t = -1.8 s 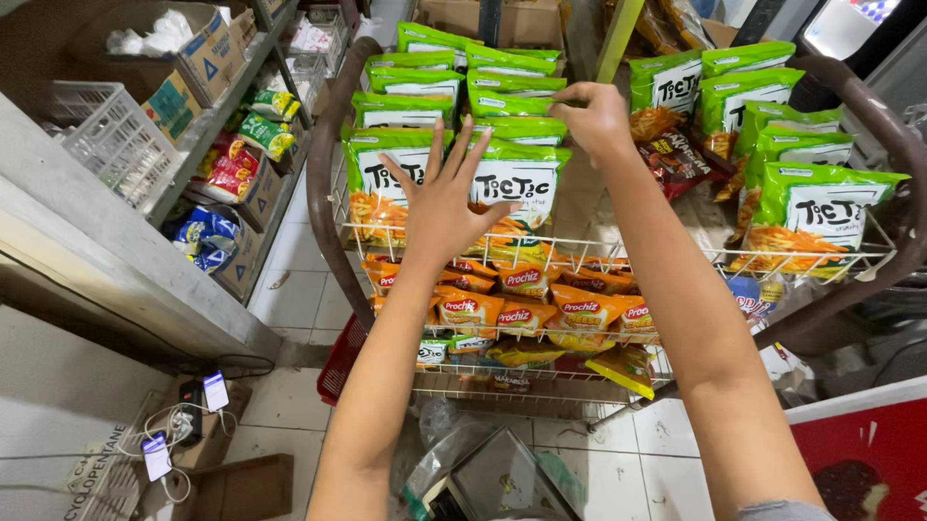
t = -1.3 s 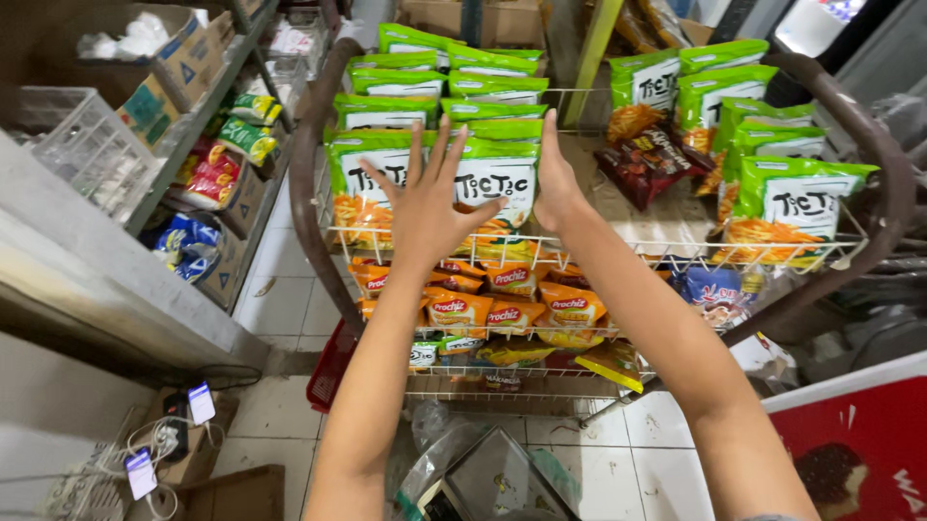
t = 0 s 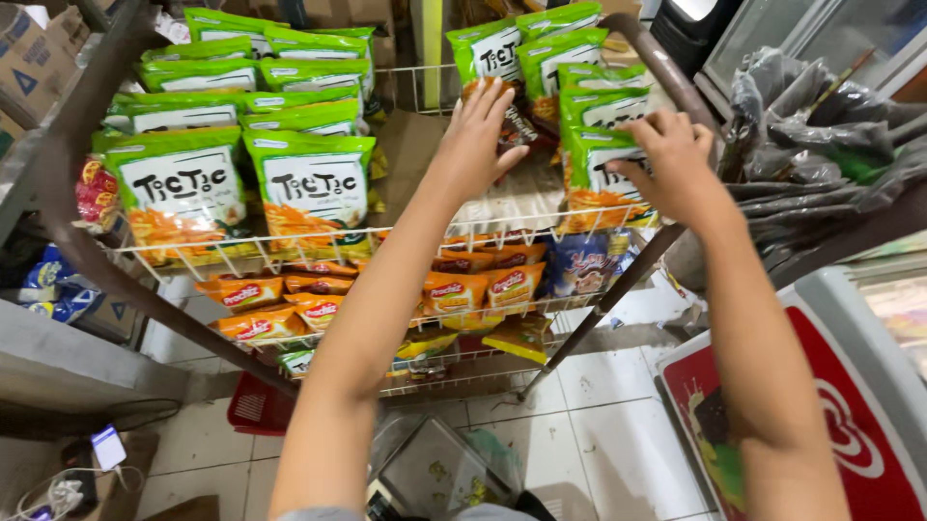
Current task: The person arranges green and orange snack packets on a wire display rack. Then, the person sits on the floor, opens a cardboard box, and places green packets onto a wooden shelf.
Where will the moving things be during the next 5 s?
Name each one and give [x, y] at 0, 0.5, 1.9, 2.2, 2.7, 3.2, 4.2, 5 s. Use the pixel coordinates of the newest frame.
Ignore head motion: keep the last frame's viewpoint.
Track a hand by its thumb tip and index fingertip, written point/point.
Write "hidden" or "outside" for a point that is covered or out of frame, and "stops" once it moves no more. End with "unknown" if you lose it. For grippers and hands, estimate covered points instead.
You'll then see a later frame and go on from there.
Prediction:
green Tic Tic snack packet: [608, 177] [596, 134] [358, 124] [381, 81] stops
green Tic Tic snack packet: [608, 111] [608, 111] [608, 111] [608, 111] [582, 173] [408, 142] [388, 131] [350, 118]
green Tic Tic snack packet: [601, 80] [601, 80] [601, 80] [601, 80] [601, 80] [601, 80] [601, 80] [569, 169]
dark red Makarena snack packet: [517, 123] [491, 166] [459, 198] stops
left hand: [526, 153]/[510, 87] [487, 203]/[500, 168] [365, 214]/[348, 169] [366, 212]/[353, 166] [371, 208]/[323, 151] [374, 206]/[325, 149] [374, 203]/[331, 162] [375, 204]/[354, 163]
right hand: [613, 169]/[618, 132] [653, 110]/[643, 97] [395, 164]/[386, 109] [392, 157]/[386, 99] [578, 180]/[576, 132] [413, 136]/[411, 93] [417, 176]/[372, 127] [551, 174]/[569, 127]

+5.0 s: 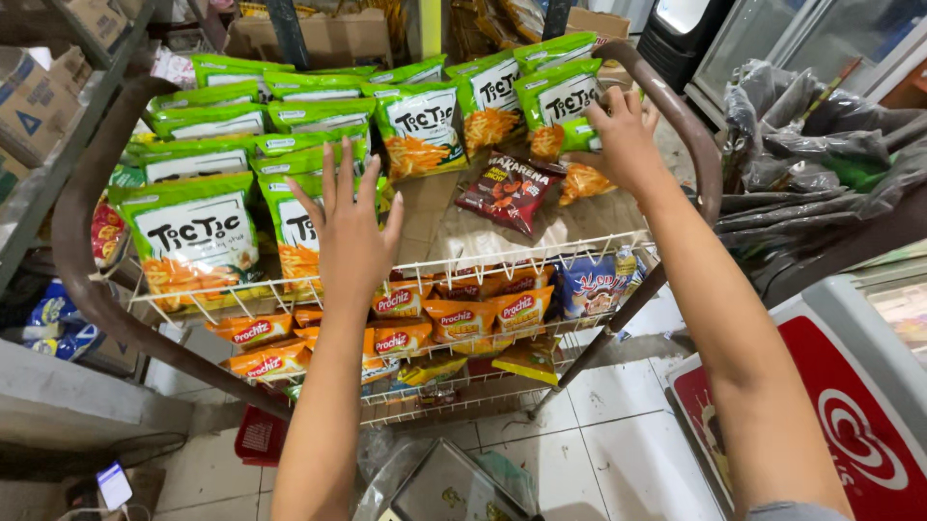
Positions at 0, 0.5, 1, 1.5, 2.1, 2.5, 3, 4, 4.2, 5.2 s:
green Tic Tic snack packet: [591, 156] [416, 147] [309, 187] [399, 155] [412, 155] stops
green Tic Tic snack packet: [559, 107] [559, 107] [559, 107] [559, 107] [577, 124] [604, 152] [427, 180] [467, 201] [463, 209] [450, 176]
left hand: [399, 198]/[377, 159] [410, 200]/[385, 159] [404, 197]/[375, 154] [411, 200]/[383, 159] [407, 199]/[390, 160] [402, 200]/[383, 164] [406, 192]/[374, 147] [444, 210]/[441, 184] [435, 212]/[432, 187] [437, 196]/[423, 150]
right hand: [569, 162]/[586, 114] [455, 107]/[481, 69] [421, 163]/[420, 94] [449, 213]/[412, 165] [528, 134]/[525, 73] [595, 159]/[563, 109] [410, 176]/[392, 127] [482, 196]/[492, 126] [485, 209]/[503, 132] [474, 213]/[450, 118]

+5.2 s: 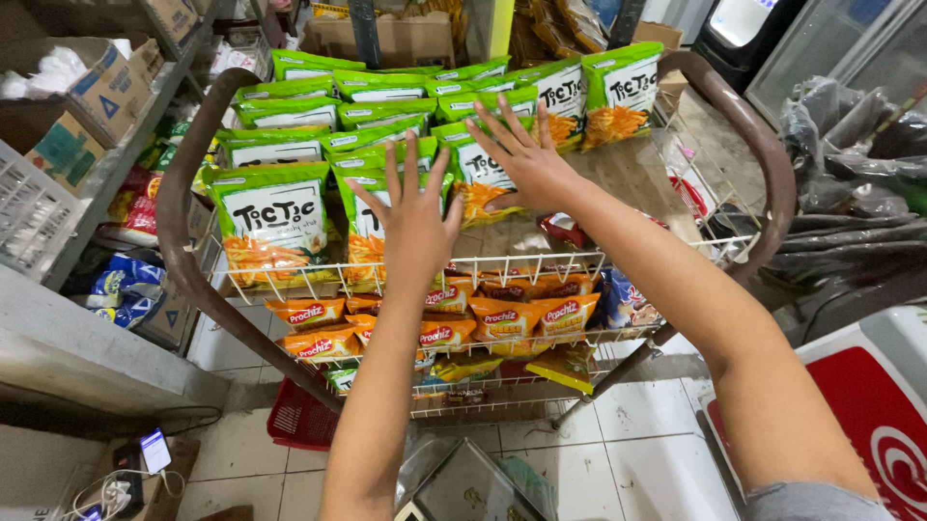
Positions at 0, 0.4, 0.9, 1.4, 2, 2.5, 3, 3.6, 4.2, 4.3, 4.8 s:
green Tic Tic snack packet: [485, 169] [553, 180] stops
green Tic Tic snack packet: [621, 94] [621, 94] [621, 94] [573, 114] [549, 156] [470, 172] [455, 180] [324, 145] [393, 176] [468, 191] [538, 237]
green Tic Tic snack packet: [558, 101] [558, 101] [558, 101] [558, 101] [558, 101] [485, 138] [499, 155] [483, 179] [395, 214] stops
dark red Makarena snack packet: [569, 230] [592, 216] [612, 228] [645, 230] stops
left hand: [459, 197]/[446, 152] [457, 182]/[447, 133] [479, 207]/[515, 149] [510, 190]/[525, 131] [519, 181]/[482, 128] [451, 190]/[398, 169] [445, 190]/[392, 173] [343, 161]/[247, 141] [396, 196]/[321, 163] [464, 206]/[382, 166] [470, 240]/[468, 188]
right hand: [491, 216]/[471, 123] [576, 237]/[551, 190] [563, 249]/[524, 214] [538, 165]/[531, 101] [540, 127]/[537, 111] [490, 155]/[495, 137] [485, 163]/[496, 131] [485, 192]/[494, 155] [525, 163]/[558, 104] [526, 194]/[531, 142] [546, 255]/[561, 212]

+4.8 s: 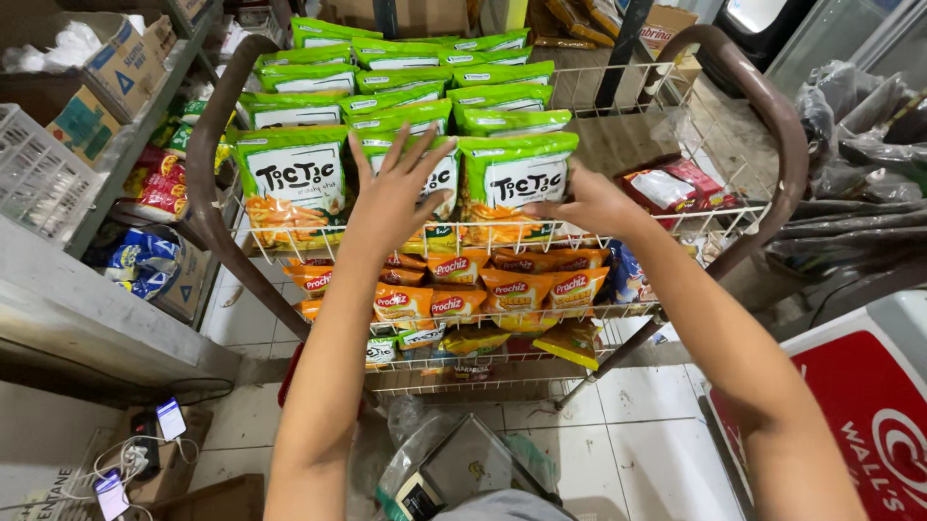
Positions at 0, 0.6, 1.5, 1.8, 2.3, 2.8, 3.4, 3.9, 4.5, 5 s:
green Tic Tic snack packet: [517, 188] [466, 190] [466, 190] [466, 190] [466, 190] [466, 190] [466, 190] [466, 190] [466, 190] hidden
dark red Makarena snack packet: [675, 190] [675, 190] [489, 186] [413, 151] [459, 87] [377, 198] [328, 251] [369, 236] stops
left hand: [452, 193]/[452, 138] [474, 184]/[453, 118] [496, 233]/[475, 136] [397, 136]/[336, 115] [360, 231]/[358, 141] [319, 216]/[338, 133] [278, 234]/[260, 185] [298, 230]/[271, 183] [448, 249]/[414, 187] [647, 427]/[652, 362]
right hand: [529, 214]/[549, 172] [506, 164]/[546, 90] [509, 219]/[489, 127] [431, 209]/[448, 105] [453, 112]/[475, 77] [379, 214]/[363, 165] [328, 255]/[301, 216] [376, 211]/[376, 156] [505, 260]/[516, 212] [657, 416]/[679, 373]

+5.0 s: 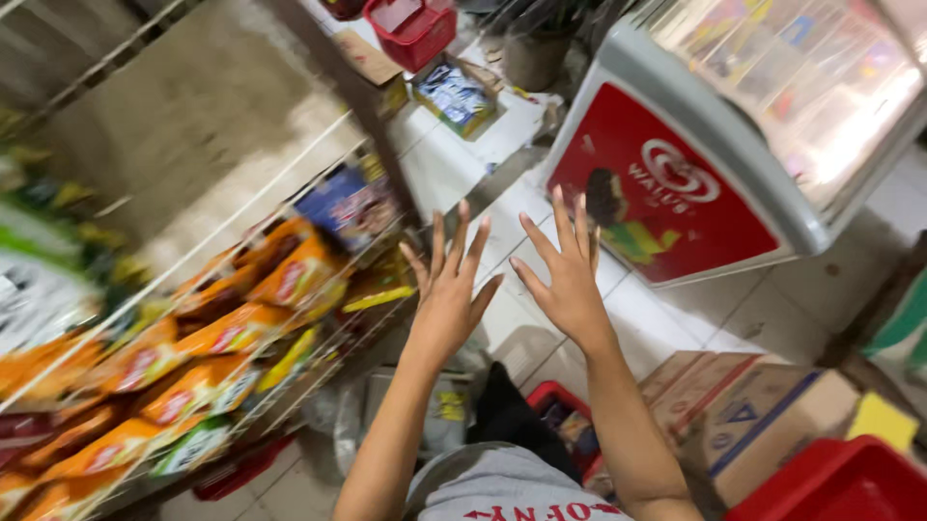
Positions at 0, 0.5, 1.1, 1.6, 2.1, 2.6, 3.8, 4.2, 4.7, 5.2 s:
left hand: [504, 278]/[485, 218] [525, 287]/[515, 233] [499, 294]/[469, 244] [487, 290]/[456, 234] [467, 283]/[437, 229] [441, 267]/[416, 215] [386, 64]/[378, 9] [419, 21]/outside [514, 124]/[560, 93] [503, 272]/[564, 268]
right hand: [510, 263]/[518, 214] [528, 293]/[547, 240] [512, 285]/[524, 212] [498, 302]/[509, 233] [504, 273]/[503, 217] [483, 263]/[485, 208] [427, 49]/outside [447, 63]/[468, 20] [518, 221]/[574, 222] [480, 336]/[521, 370]

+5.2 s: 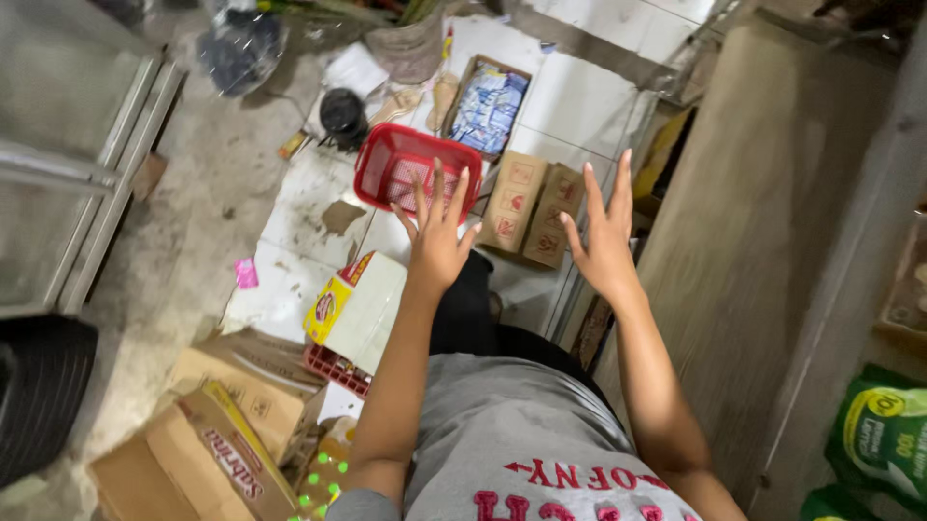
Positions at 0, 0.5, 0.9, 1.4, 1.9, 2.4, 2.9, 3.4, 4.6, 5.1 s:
brown cardboard box with red symbols: [532, 210] [532, 210] [532, 210] [532, 210] [532, 210] [557, 218] [552, 215] [550, 210] [557, 203] [549, 215]
left hand: [482, 228]/[464, 171] [532, 179]/[539, 128] [526, 187]/[545, 152] [527, 203]/[539, 183] [542, 211]/[555, 193] [540, 218]/[558, 201] [536, 223]/[549, 217] [540, 233]/[552, 225] [512, 190]/[523, 186] [517, 203]/[533, 191]
right hand: [563, 214]/[587, 161] [608, 192]/[642, 145] [584, 193]/[613, 165] [533, 207]/[562, 190] [543, 213]/[565, 207] [548, 226]/[567, 218] [557, 243]/[563, 222] [569, 245]/[581, 220] [541, 201]/[551, 200] [536, 243]/[560, 225]

